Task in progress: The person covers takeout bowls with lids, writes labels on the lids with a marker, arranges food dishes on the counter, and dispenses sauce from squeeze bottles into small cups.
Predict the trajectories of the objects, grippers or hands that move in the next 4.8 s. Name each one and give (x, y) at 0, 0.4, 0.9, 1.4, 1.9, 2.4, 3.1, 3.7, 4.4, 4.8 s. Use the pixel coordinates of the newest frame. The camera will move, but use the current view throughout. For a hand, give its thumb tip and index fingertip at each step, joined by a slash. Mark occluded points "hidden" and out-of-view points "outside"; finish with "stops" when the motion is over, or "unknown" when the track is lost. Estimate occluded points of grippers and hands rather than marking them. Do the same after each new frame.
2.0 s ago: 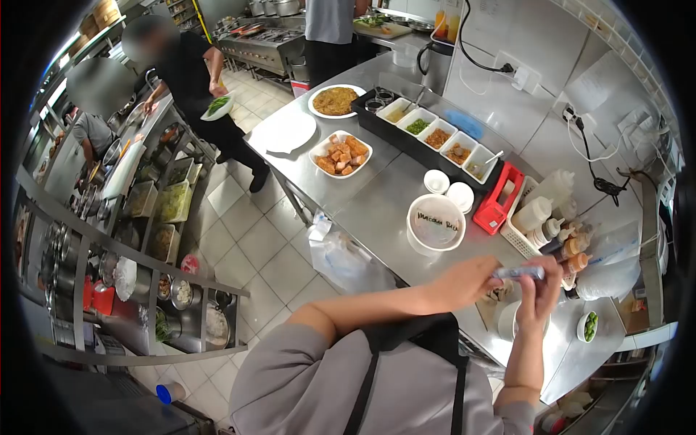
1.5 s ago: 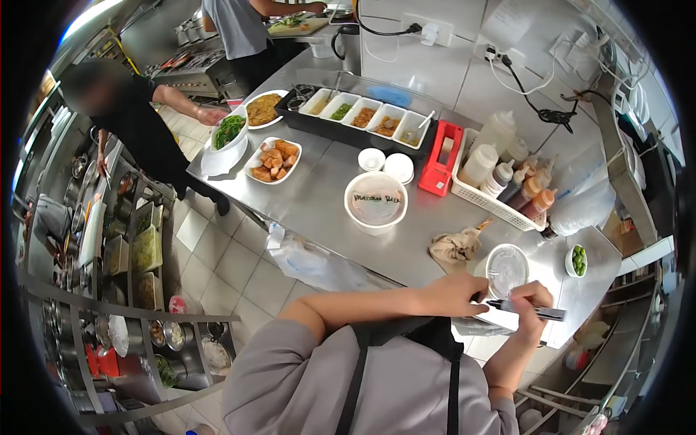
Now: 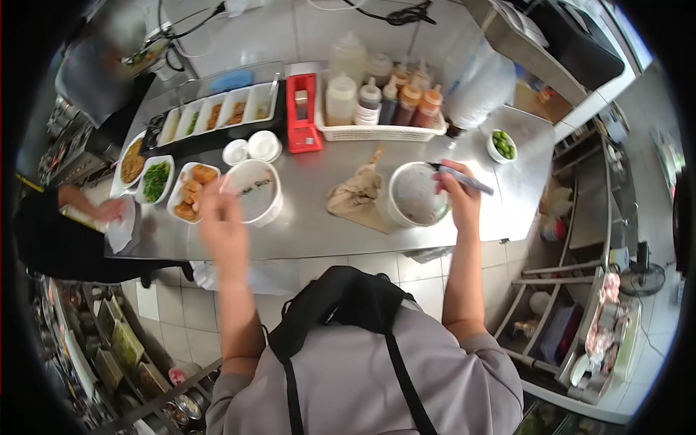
marker pen: (462, 178) (434, 189) (433, 189) (439, 187) (446, 187) (444, 187) (451, 185) (455, 183) (463, 182) (464, 182)
left hand: (239, 197)/(234, 189) (395, 236)/(402, 216) (400, 236)/(405, 214) stops
right hand: (445, 175)/(443, 165) (415, 195)/(415, 193) (416, 194)/(416, 193) (418, 193)/(418, 192) (426, 191)/(425, 190) (428, 191)/(428, 192) (435, 189)/(434, 190) (439, 187)/(438, 188) (445, 187)/(444, 188) (448, 186)/(447, 187)

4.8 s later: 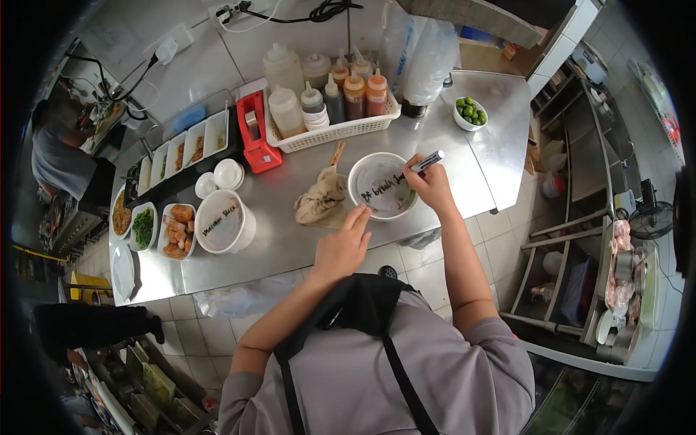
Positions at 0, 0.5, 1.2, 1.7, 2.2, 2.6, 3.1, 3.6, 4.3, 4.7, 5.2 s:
marker pen: (424, 163) (424, 158) (237, 226) (246, 92) hidden hidden hidden hidden hidden hidden hidden
white lidded takeout bowl with reddish food: (224, 222) (224, 222) (224, 222) (224, 220) (239, 235) (334, 183) (401, 169) stops
white lidded takeout bowl with grayish food: (382, 186) (382, 186) (382, 186) (382, 186) (382, 186) (433, 176) (416, 138) stops
white dish of fried pork pieces: (177, 231) (177, 231) (177, 231) (177, 231) (177, 231) (177, 231) (177, 231) (177, 231) (234, 227) stops
white dish of stir-fried greens: (142, 227) (142, 227) (142, 227) (142, 227) (142, 227) (142, 227) (142, 227) (142, 227) (142, 227) (143, 228) (147, 246)
crumpled brown cloth: (321, 197) (321, 197) (321, 197) (321, 197) (321, 197) (321, 197) (321, 197) (321, 197) (303, 213) (321, 191) (342, 195)
left hand: (369, 237)/(368, 211) (338, 221)/(341, 189) (196, 249)/(224, 222) (215, 246)/(213, 241) (224, 263)/(229, 243) (313, 207)/(319, 188) (366, 180)/(359, 172) (156, 247)/(159, 246) (206, 246)/(214, 247) (148, 242)/(154, 239) (149, 270)/(154, 267)
right hand: (408, 171)/(407, 172) (402, 165)/(404, 165) (232, 262)/(229, 254) (237, 105)/(249, 91) (416, 177)/(414, 167) (464, 177)/(464, 164) (455, 127)/(448, 121) (364, 139)/(357, 124) (305, 215)/(306, 202) (337, 181)/(340, 180) (350, 177)/(353, 176)

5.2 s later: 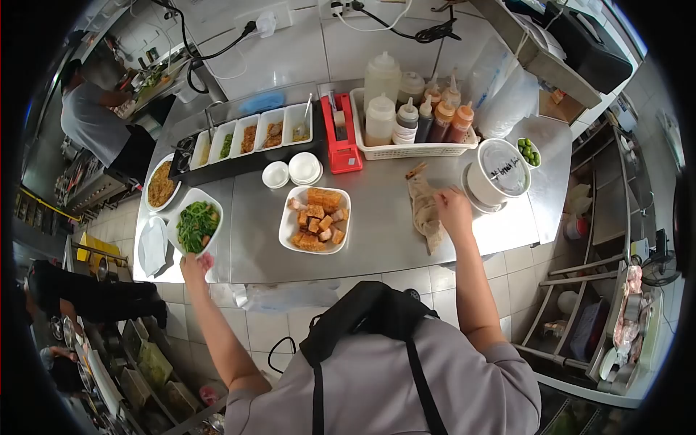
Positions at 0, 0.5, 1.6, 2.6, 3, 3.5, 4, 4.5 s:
white dish of stir-fried greens: (196, 224) (385, 243) (408, 235) (404, 233) (399, 224) (397, 213) (424, 215) (390, 214)
crumpled brown cloth: (424, 210) (416, 197) hidden (452, 239) (441, 232) (427, 235) (372, 212) (431, 211)
left hand: (193, 251)/(198, 248) (344, 255)/(350, 252) (373, 223)/(369, 227) (370, 233)/(368, 233) (361, 232)/(360, 233) (362, 226)/(358, 225) (385, 224)/(382, 225) (361, 233)/(357, 235)
right hand: (436, 195)/(438, 194) (409, 181)/(412, 177) (384, 216)/(384, 208) (440, 221)/(443, 216) (450, 228)/(450, 220) (437, 236)/(440, 231) (422, 211)/(406, 206) (439, 201)/(440, 188)

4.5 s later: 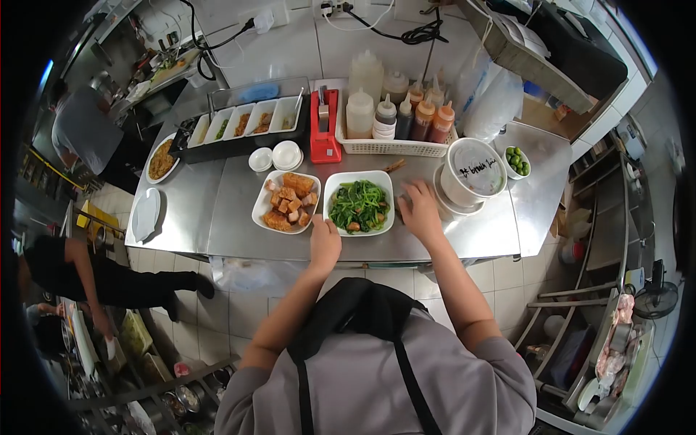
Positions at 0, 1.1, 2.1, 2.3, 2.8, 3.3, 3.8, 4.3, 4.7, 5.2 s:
dark sauce squeeze bottle with white label: (385, 120) (384, 152) (385, 111) (385, 121) stops
grayish white hand towel: hidden hidden hidden hidden hidden hidden hidden (443, 269) (453, 285) (430, 271)
left hand: (328, 219)/(324, 221) (278, 247)/(284, 240) (328, 215)/(324, 212) (350, 209)/(345, 206) (352, 208)/(348, 204) (380, 213)/(379, 210) (435, 282)/(428, 282) (426, 283)/(425, 277) (448, 291)/(444, 289) (270, 173)/(274, 170)
right hand: (404, 195)/(406, 181) (398, 161)/(384, 147) (376, 119)/(395, 104) (375, 129)/(393, 115) (387, 160)/(401, 133) (437, 217)/(445, 202) (457, 282)/(459, 277) (457, 267)/(458, 262) (475, 270)/(468, 270) (484, 274)/(483, 275)

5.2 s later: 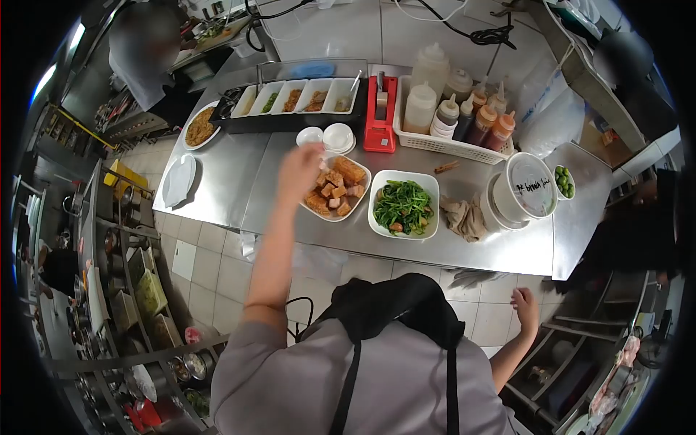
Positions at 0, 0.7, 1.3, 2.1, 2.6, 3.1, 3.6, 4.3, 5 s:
large translucent squeeze bottle of brown sauce: (430, 67) (430, 67) (429, 65) (396, 116) (303, 122) (299, 116) (335, 117) (373, 59) (433, 76)
small white sauce cup: (310, 137) (301, 137) (272, 191) (292, 176) (268, 201) (263, 206) (277, 197) (273, 195) (274, 207)
left hand: (323, 157)/(327, 154) (288, 136)/(286, 139) (274, 192)/(255, 184) (301, 193)/(269, 146) (278, 216)/(238, 171) (273, 223)/(233, 180) (285, 216)/(248, 168) (284, 216)/(248, 167) (284, 230)/(253, 172)
right hand: (515, 291)/(514, 292) (439, 220)/(444, 205) (417, 66)/(444, 52) (393, 139)/(359, 94) (286, 148)/(255, 149) (281, 144)/(255, 146) (316, 139)/(289, 136) (378, 81)/(375, 31) (424, 71)/(451, 51)

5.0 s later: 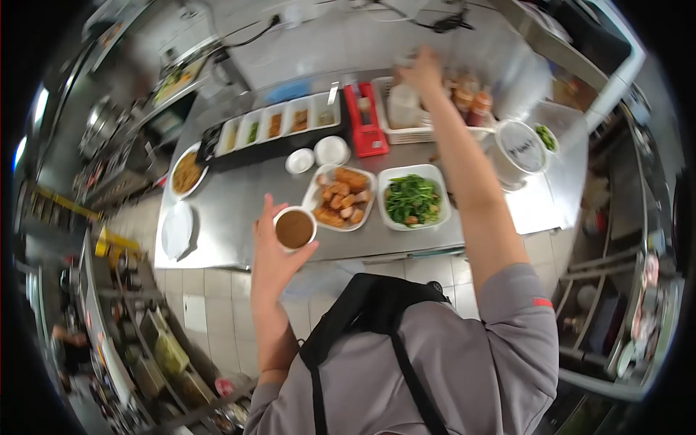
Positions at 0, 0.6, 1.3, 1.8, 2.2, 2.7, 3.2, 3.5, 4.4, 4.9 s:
small white sauce cup: (294, 228) (508, 236) (552, 182) (552, 141) stops
small white sauce cup: (300, 161) (300, 161) (300, 161) (300, 161) (300, 161) (300, 161) (300, 160) (286, 180) (271, 192) (269, 194)
small white sauce cup: (331, 150) (331, 150) (331, 150) (331, 150) (331, 150) (331, 150) (331, 150) (323, 148) (302, 169) (302, 169)
left hand: (314, 246)/(269, 196) (522, 254)/(537, 202) (564, 192)/(564, 161) (581, 163)/(572, 135) (552, 143)/(553, 117) (220, 195)/(219, 192) (304, 172)/(303, 168) (295, 190)/(290, 185) (290, 189)/(287, 183) (274, 198)/(275, 192)
right hand: (399, 69)/(420, 45) (571, 172)/(569, 165) (570, 137)/(563, 132) (591, 190)/(587, 181) (585, 186)/(577, 175) (528, 190)/(508, 174) (343, 147)/(341, 146) (320, 158)/(326, 155) (461, 97)/(478, 89) (471, 107)/(492, 98)

